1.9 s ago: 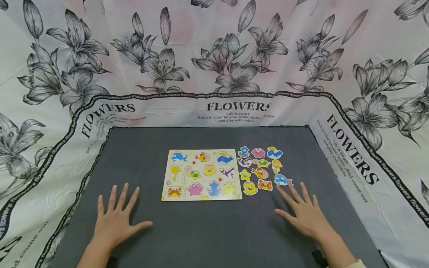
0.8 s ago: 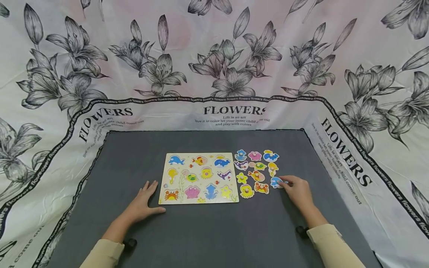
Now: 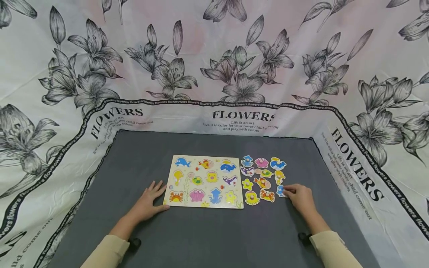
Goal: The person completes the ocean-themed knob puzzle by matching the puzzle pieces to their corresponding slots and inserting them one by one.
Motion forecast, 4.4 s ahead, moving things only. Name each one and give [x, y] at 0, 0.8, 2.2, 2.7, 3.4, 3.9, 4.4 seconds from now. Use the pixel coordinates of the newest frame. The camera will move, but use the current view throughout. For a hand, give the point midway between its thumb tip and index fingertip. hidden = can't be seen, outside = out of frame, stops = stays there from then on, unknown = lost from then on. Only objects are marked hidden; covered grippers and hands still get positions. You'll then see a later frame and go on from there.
light blue dolphin puzzle piece: [282, 191] [277, 185] [263, 177] [259, 173] [249, 169] [245, 164] [240, 161]
right hand: [286, 189] [281, 184] [268, 175] [263, 171] [254, 168] [250, 164] [244, 161]

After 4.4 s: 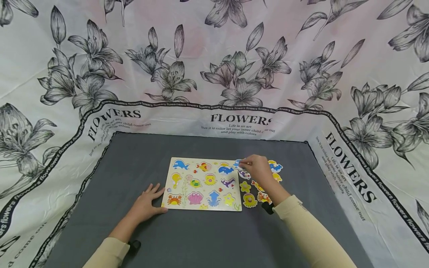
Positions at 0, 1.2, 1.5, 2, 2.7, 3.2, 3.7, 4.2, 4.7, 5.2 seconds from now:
light blue dolphin puzzle piece: [239, 164] [223, 158] [218, 158] [210, 157] [203, 157] [198, 156] [195, 155] [188, 156] [184, 158] [179, 161]
right hand: [242, 164] [228, 158] [222, 157] [214, 156] [207, 155] [203, 155] [200, 155] [193, 156] [188, 157] [183, 159]

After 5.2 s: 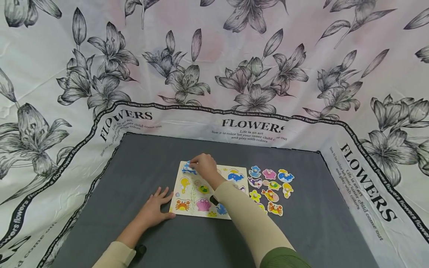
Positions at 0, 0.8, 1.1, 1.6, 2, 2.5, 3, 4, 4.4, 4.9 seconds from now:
right hand: [193, 164] [191, 166] [191, 167] [191, 167] [192, 165] [194, 161] [200, 159] [216, 162] [219, 165] [226, 169]

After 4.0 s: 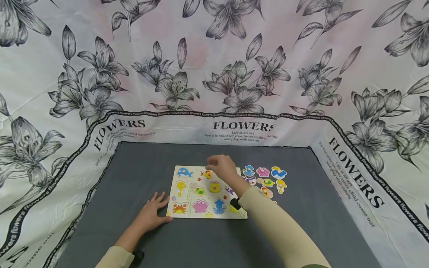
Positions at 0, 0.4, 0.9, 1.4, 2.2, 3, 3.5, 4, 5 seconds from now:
right hand: [210, 164] [213, 166] [219, 169] [226, 169] [247, 174] [261, 179] [265, 185] stops

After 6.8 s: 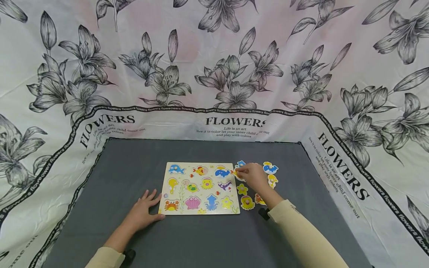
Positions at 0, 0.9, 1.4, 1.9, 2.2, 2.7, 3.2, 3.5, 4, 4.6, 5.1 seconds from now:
orange and yellow fish puzzle piece: [237, 173] [228, 168] [221, 166] [215, 166] [211, 165] [204, 166] [200, 168] [199, 169] stops
right hand: [239, 171] [231, 167] [224, 166] [218, 165] [214, 164] [208, 165] [205, 166] [203, 166] [202, 167] stops

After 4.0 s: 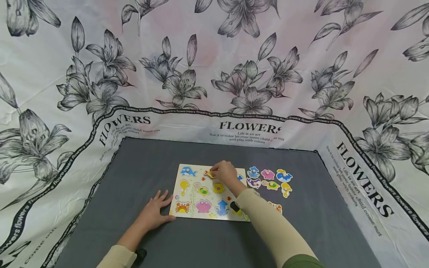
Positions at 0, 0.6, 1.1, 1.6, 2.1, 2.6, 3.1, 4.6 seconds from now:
blue whale puzzle piece with yellow spout: [284, 176] [284, 176] [284, 176] [284, 176] [284, 176] [282, 175] [268, 170] [234, 178]
right hand: [214, 171] [213, 173] [214, 173] [221, 168] [248, 165] [285, 173] [272, 168] [237, 175]

